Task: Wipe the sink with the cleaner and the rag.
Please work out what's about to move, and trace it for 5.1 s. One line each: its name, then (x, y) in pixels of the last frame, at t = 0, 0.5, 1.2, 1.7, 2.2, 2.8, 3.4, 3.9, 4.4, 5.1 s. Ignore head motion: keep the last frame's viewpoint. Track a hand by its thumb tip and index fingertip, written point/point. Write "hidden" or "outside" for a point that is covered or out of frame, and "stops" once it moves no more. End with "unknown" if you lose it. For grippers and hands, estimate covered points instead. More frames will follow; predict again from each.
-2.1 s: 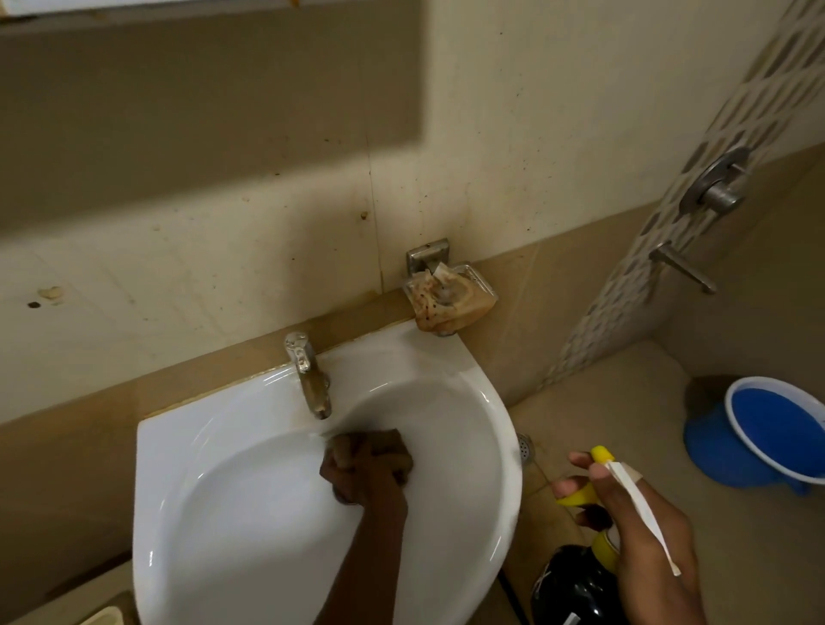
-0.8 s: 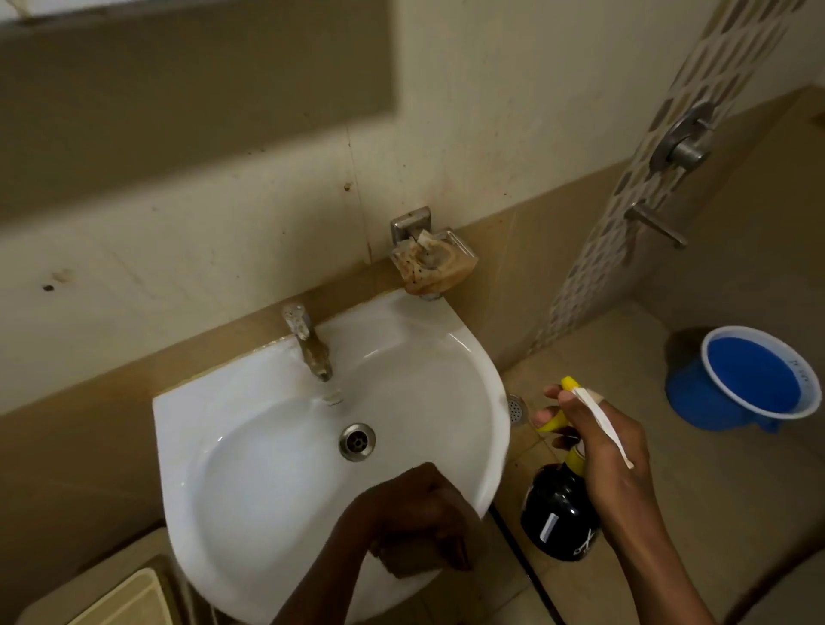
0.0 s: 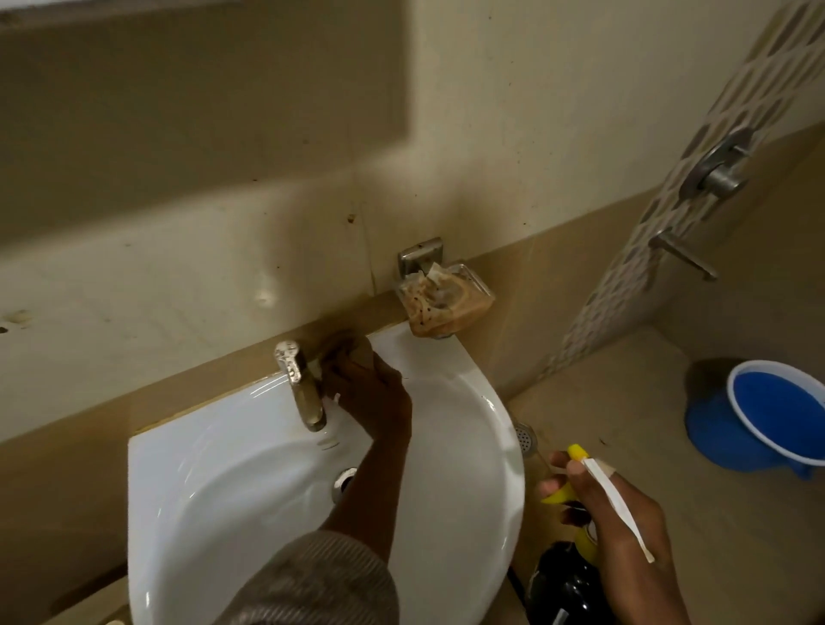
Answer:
brown cleaning rag: (353, 357) (492, 380) (505, 616) outside (339, 542) (412, 428) (463, 412) hidden hidden (474, 610)
black spray bottle with yellow trigger: (574, 567) (595, 554) (581, 617) outside outside (519, 615) (567, 620) (565, 601) (555, 600) (541, 599)
left hand: (380, 363)/(349, 357) (508, 405)/(507, 384) (498, 595)/(482, 614) outside (311, 523)/(335, 521) (406, 416)/(381, 413) (438, 416)/(438, 392) unknown
right hand: (568, 460)/(547, 460) (603, 452)/(572, 445) (564, 481)/(532, 510) (506, 503)/(474, 504) (438, 532)/(435, 577) (501, 514)/(487, 519) (551, 512)/(536, 514) (551, 521)/(526, 509) unknown

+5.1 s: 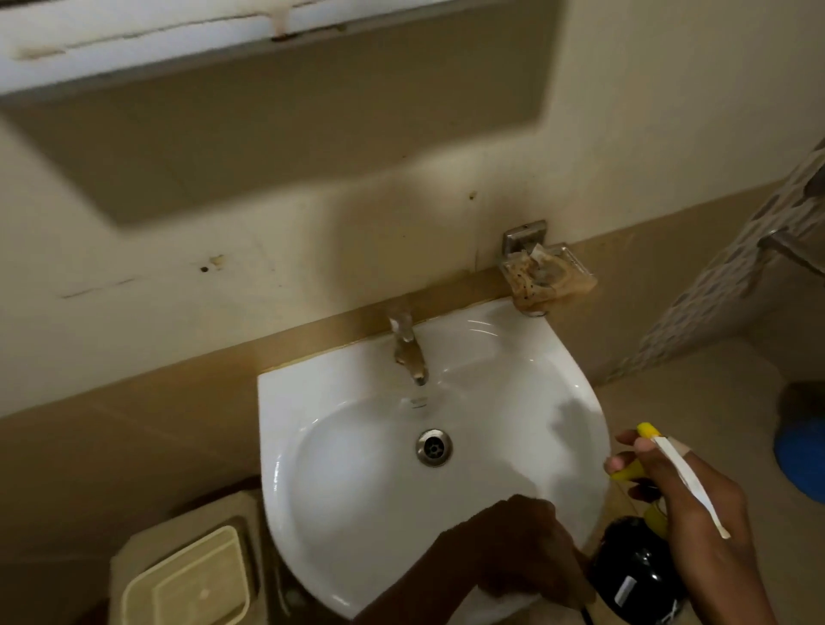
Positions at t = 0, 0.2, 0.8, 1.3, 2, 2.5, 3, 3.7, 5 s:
brown cleaning rag: (557, 562) (443, 612) (294, 398) (370, 361) (403, 389) (332, 479) (378, 575) (469, 572) (590, 493)
black spray bottle with yellow trigger: (641, 548) (576, 553) (417, 549) (437, 560) (457, 557) (440, 573) (481, 609) (578, 576) (689, 578)
left hand: (544, 560)/(544, 550) (451, 579)/(461, 568) (294, 399)/(294, 381) (391, 369)/(373, 348) (412, 400)/(417, 389) (337, 489)/(330, 472) (382, 580)/(365, 554) (449, 522)/(474, 513) (583, 494)/(552, 479)
right hand: (640, 443)/(617, 439) (558, 447)/(538, 447) (395, 441)/(380, 471) (440, 447)/(425, 472) (472, 446)/(452, 459) (449, 459)/(431, 478) (499, 482)/(474, 487) (566, 452)/(545, 469) (685, 456)/(661, 475)

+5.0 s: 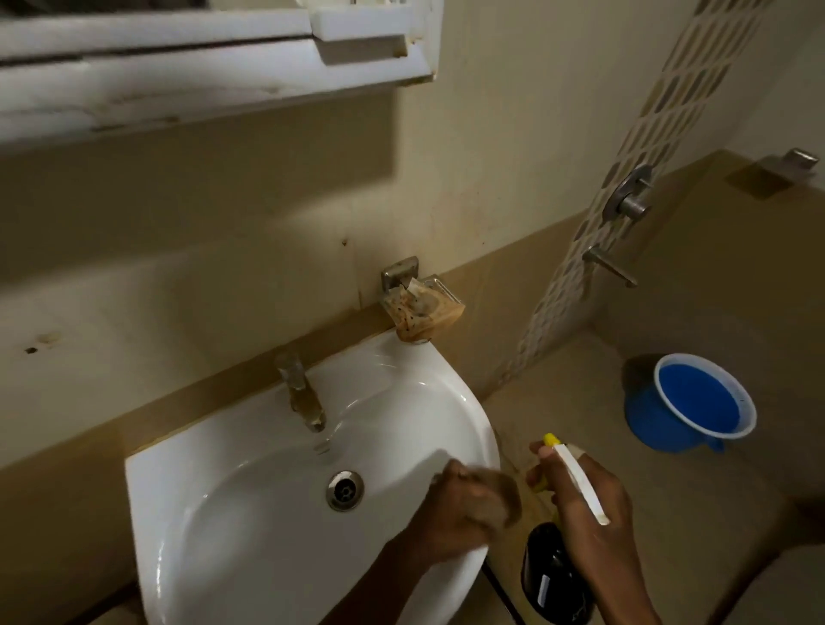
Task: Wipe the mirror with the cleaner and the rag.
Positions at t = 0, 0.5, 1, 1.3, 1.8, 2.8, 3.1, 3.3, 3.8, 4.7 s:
brown cleaning rag: (487, 497) (361, 548) outside hidden hidden hidden hidden hidden hidden hidden
black spray bottle with yellow trigger: (559, 552) outside hidden hidden hidden hidden hidden hidden hidden hidden
left hand: (482, 500)/(455, 494) (407, 582)/(407, 572) outside unknown

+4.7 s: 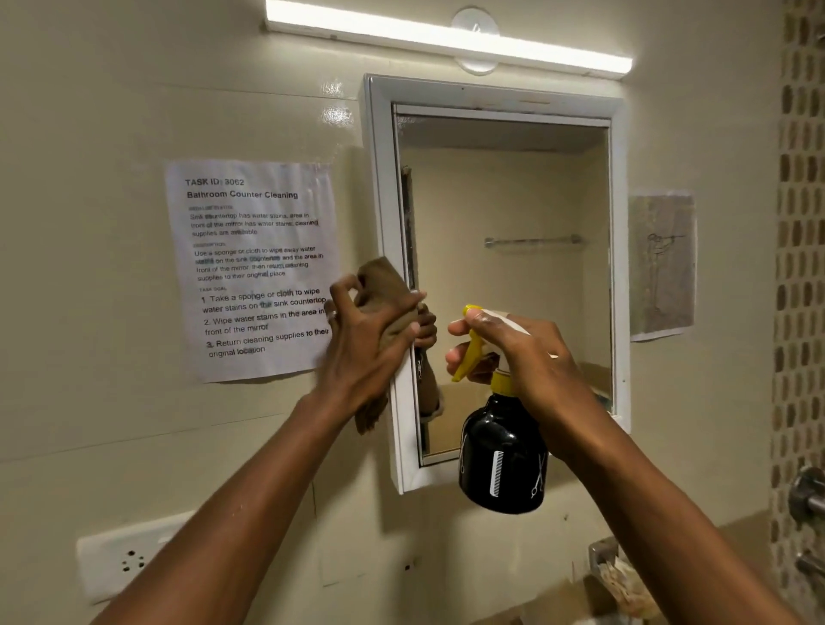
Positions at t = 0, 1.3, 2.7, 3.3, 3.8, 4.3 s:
brown cleaning rag: (383, 309) (378, 215) (403, 470) (348, 364) (394, 356) (379, 482)
black spray bottle with yellow trigger: (504, 434) (512, 432) (480, 483) (497, 465) (533, 465) (502, 465)
left hand: (414, 327)/(418, 295) (400, 221)/(409, 182) (420, 467)/(380, 414) (367, 357)/(334, 318) (417, 362)/(374, 314) (415, 526)/(382, 459)
right hand: (477, 310)/(450, 330) (495, 311)/(466, 329) (466, 353)/(436, 370) (472, 330)/(443, 355) (509, 338)/(480, 355) (471, 338)/(446, 363)

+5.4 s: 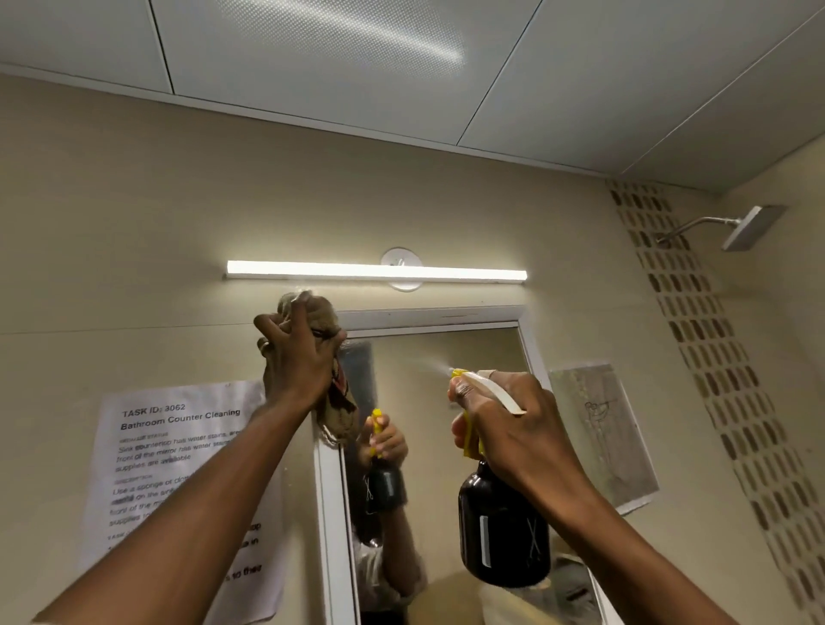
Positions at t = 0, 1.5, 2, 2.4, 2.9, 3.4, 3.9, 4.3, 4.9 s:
brown cleaning rag: (320, 350) (448, 327) (490, 325) (500, 328) (513, 331) (575, 366) (493, 300) (515, 328) (529, 388)
black spray bottle with yellow trigger: (500, 505) (609, 494) (653, 482) (649, 470) (680, 484) (732, 480) (694, 492) (746, 591) outside
left hand: (344, 333)/(308, 296) (475, 310)/(471, 291) (518, 311)/(509, 300) (530, 321)/(524, 306) (546, 333)/(535, 303) (612, 350)/(599, 345) (502, 297)/(495, 261) (523, 328)/(521, 300) (543, 392)/(559, 363)
right hand: (466, 375)/(460, 411) (567, 378)/(549, 397) (603, 368)/(589, 389) (605, 364)/(593, 382) (631, 370)/(617, 389) (667, 354)/(653, 380) (628, 379)/(621, 411) (655, 476)/(660, 507) (689, 605)/outside

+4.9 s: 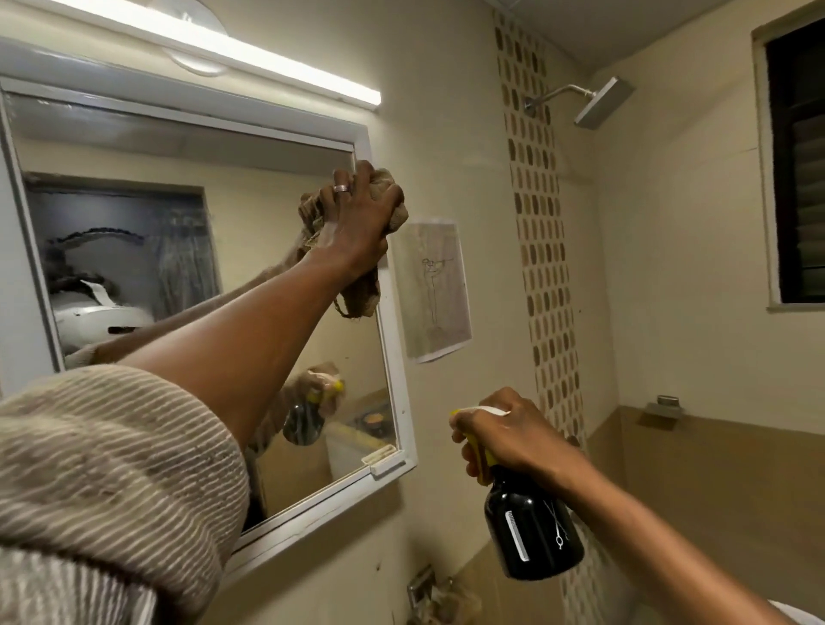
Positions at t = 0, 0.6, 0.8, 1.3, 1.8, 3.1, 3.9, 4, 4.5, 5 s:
brown cleaning rag: (356, 225) (375, 323) (386, 375) (398, 439) (397, 456) outside outside outside outside (283, 559)
black spray bottle with yellow trigger: (528, 509) (559, 503) (572, 505) (619, 521) (615, 543) outside outside outside outside outside
left hand: (370, 231)/(392, 199) (416, 335)/(423, 302) (432, 380)/(434, 362) (436, 468)/(434, 449) (423, 505)/(430, 487) outside outside outside outside (284, 537)/(249, 576)
right hand: (459, 419)/(463, 435) (504, 406)/(500, 426) (522, 405)/(515, 425) (552, 411)/(548, 439) (551, 427)/(546, 459) outside (379, 621)/outside (404, 612)/outside (456, 602)/outside (468, 564)/(472, 618)

